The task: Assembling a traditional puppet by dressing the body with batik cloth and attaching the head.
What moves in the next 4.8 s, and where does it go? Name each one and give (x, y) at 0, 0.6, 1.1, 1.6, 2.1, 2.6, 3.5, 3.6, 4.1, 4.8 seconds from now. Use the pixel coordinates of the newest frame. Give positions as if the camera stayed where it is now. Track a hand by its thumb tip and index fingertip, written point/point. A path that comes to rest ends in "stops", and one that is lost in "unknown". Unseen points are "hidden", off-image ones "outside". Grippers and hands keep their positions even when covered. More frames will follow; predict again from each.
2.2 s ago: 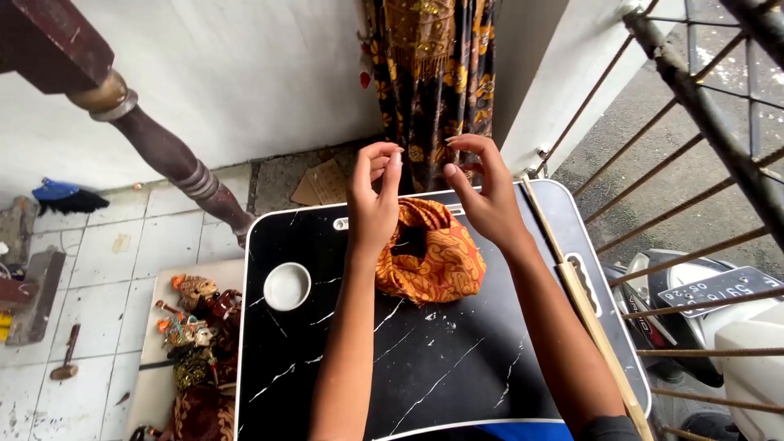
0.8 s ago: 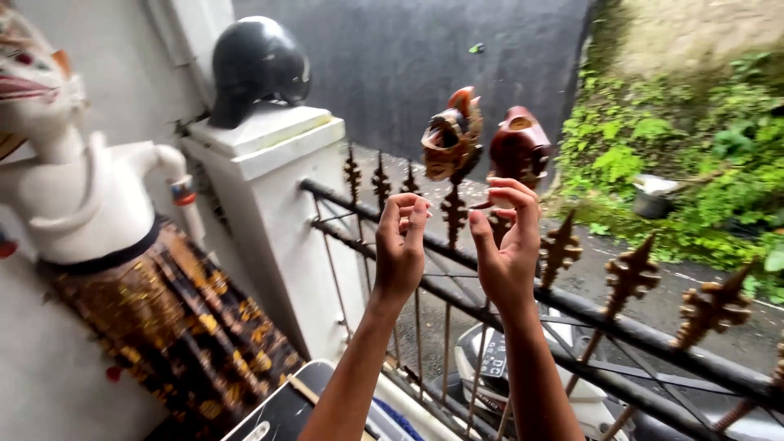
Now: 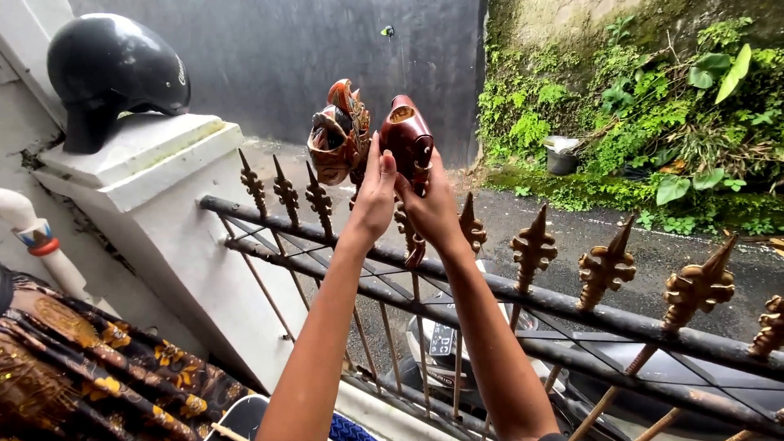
red-brown wooden puppet torso with arms: (405, 143) (393, 130) (202, 310) outside outside outside outside outside outside outside
left hand: (391, 151)/(376, 134) (362, 181)/(344, 127) (213, 385)/(110, 336) outside outside outside outside outside outside outside
right hand: (391, 173)/(417, 137) (405, 169)/(396, 153) (220, 344)/(212, 313) outside outside outside outside outside outside outside

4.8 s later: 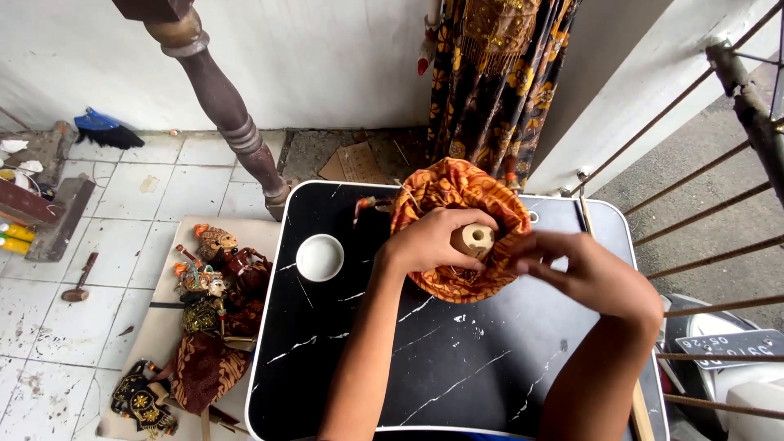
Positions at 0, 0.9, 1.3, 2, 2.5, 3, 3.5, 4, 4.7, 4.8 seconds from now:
red-brown wooden puppet torso with arms: (474, 240) (466, 239) (460, 243) (466, 237) (474, 223) (469, 222) (473, 220) (464, 228) (448, 231) (446, 231)
left hand: (482, 271)/(496, 231) (436, 243)/(449, 209) (439, 213)/(454, 207) (431, 230)/(444, 211) (443, 243)/(453, 201) (450, 252)/(453, 201) (445, 199)/(448, 178) (440, 175)/(437, 170) (446, 176)/(446, 176) (443, 177)/(443, 174)
right hand: (516, 270)/(503, 262) (491, 255)/(485, 220) (486, 258)/(480, 226) (492, 248)/(482, 218) (505, 236)/(490, 203) (482, 240)/(466, 191) (476, 234)/(469, 197) (447, 241)/(464, 208) (452, 245)/(459, 214) (444, 249)/(449, 219)

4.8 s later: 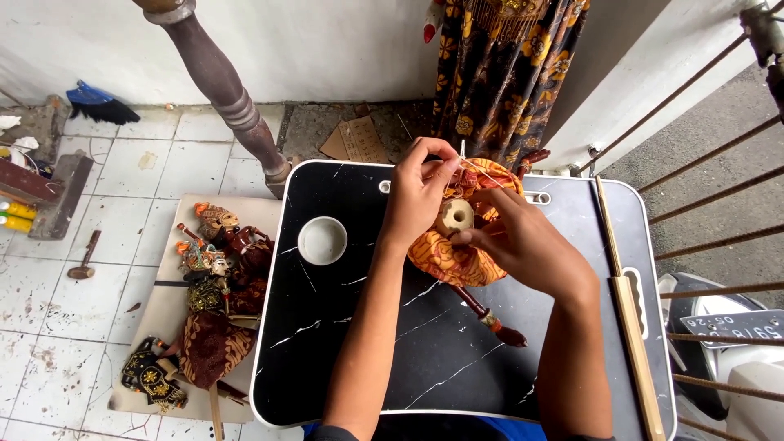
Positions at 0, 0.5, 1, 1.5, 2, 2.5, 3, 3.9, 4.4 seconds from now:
orange batik cloth skirt with drawstring: (462, 225) (465, 232) (469, 232) (469, 232) (467, 232) (462, 231) (467, 225) (464, 218) (455, 208)
red-brown wooden puppet torso with arms: (456, 218) (465, 223) (465, 223) (465, 223) (465, 223) (465, 223) (479, 220) (473, 212) (448, 202)
left hand: (453, 158)/(452, 155) (468, 169)/(462, 162) (464, 177)/(454, 149) (459, 183)/(453, 186) (446, 168)/(451, 177) (410, 153)/(407, 153) (413, 155)/(431, 164) (365, 147)/(358, 172) (337, 138)/(343, 166)
right hand: (453, 237)/(459, 204) (470, 192)/(474, 171) (477, 187)/(476, 190) (482, 179)/(490, 183) (485, 178)/(490, 184) (465, 185)/(466, 163) (491, 172)/(486, 177) (544, 157)/(537, 164) (561, 152)/(556, 159)

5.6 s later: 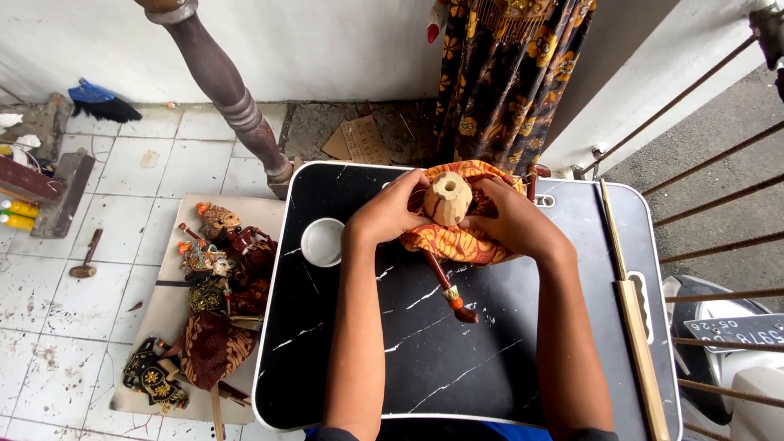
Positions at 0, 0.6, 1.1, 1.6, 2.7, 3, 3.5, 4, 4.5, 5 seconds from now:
red-brown wooden puppet torso with arms: (448, 202) (453, 213) (460, 220) (456, 208) (465, 200) (468, 207) (472, 214) (468, 215) (469, 223) (475, 225)
left hand: (435, 228)/(430, 192) (413, 195)/(410, 205) (408, 148)/(408, 167) (385, 141)/(382, 162) (437, 214)/(429, 178) (431, 188)/(422, 200) (424, 154)/(422, 174) (432, 203)/(420, 214) (439, 159)/(432, 188) (429, 157)/(420, 183)
right hand: (459, 222)/(466, 189) (481, 215)/(486, 194) (503, 173)/(520, 201) (506, 172)/(530, 201) (481, 219)/(476, 173) (493, 213)/(486, 181) (497, 203)/(495, 199) (504, 190)/(502, 198) (531, 160)/(528, 181) (522, 163)/(537, 186)

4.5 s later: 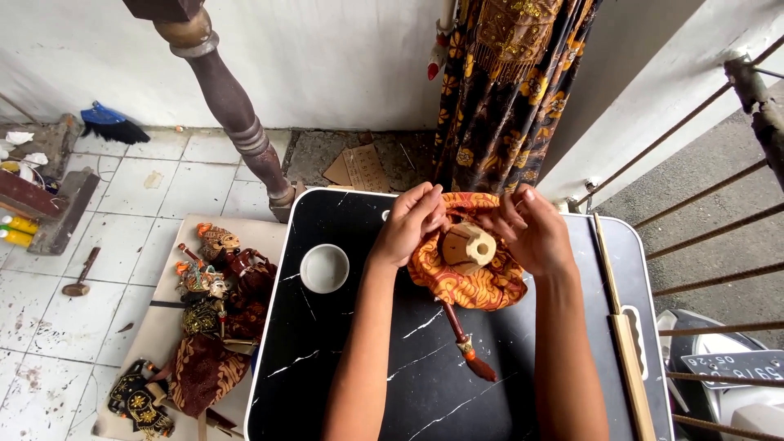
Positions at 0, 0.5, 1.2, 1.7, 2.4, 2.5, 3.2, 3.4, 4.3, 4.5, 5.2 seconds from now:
orange batik cloth skirt with drawstring: (469, 254) (468, 256) (473, 250) (470, 255) (455, 268) (451, 265) (464, 255) (467, 262) (470, 255) (472, 257) (476, 259)
red-brown wooden puppet torso with arms: (467, 247) (473, 251) (488, 246) (488, 256) (448, 257) (445, 254) (470, 253) (475, 251) (485, 257) (488, 259) (497, 261)
left hand: (440, 187)/(432, 214) (430, 185)/(421, 209) (458, 195)/(449, 224) (469, 207)/(450, 237) (422, 189)/(418, 216) (416, 186)/(410, 213) (455, 204)/(448, 232) (467, 210)/(462, 231) (463, 197)/(466, 210) (485, 216)/(485, 222) (490, 226)/(500, 214)
right hand: (525, 191)/(523, 210) (517, 194)/(531, 216) (523, 189)/(513, 205) (543, 199)/(540, 179) (466, 225)/(501, 240) (465, 224)/(502, 239) (493, 211)/(511, 239) (478, 210)/(479, 230) (498, 203)/(497, 230) (506, 203)/(504, 230) (503, 220)/(508, 244)

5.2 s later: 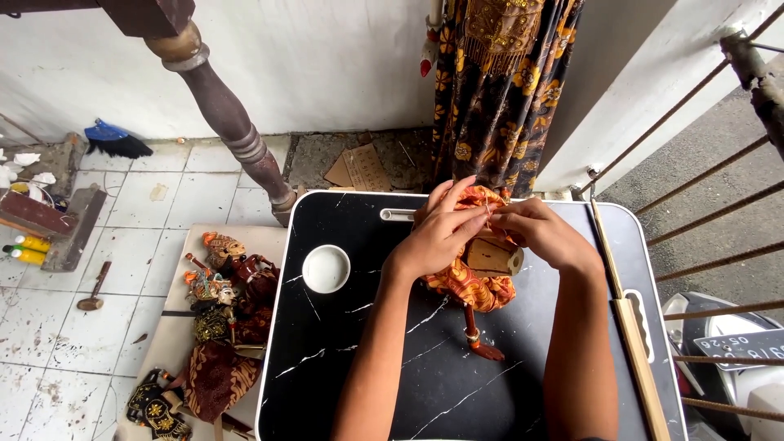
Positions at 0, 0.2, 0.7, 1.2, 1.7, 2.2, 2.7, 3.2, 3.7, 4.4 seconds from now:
orange batik cloth skirt with drawstring: (470, 255) (468, 254) (459, 247) (461, 244) (470, 252) (468, 255) (471, 257) (468, 240) stops
red-brown wooden puppet torso with arms: (491, 255) (492, 253) (492, 252) (495, 251) (494, 260) (495, 263) (495, 263) (493, 244) (495, 240) (496, 235)
left hand: (483, 221)/(493, 209) (478, 221)/(480, 222) (412, 189)/(405, 210) (393, 192)/(381, 199) (468, 243)/(473, 230) (466, 240)/(462, 245) (464, 194)/(465, 213) (445, 197)/(444, 218) (458, 195)/(457, 213) (472, 192)/(480, 195)
right hand: (495, 214)/(501, 238) (499, 212)/(500, 237) (489, 214)/(504, 233) (501, 204)/(499, 191) (490, 232)/(484, 227) (486, 224)/(492, 236) (488, 210)/(514, 237) (478, 209)/(518, 223) (481, 200)/(519, 220) (497, 179)/(488, 194)

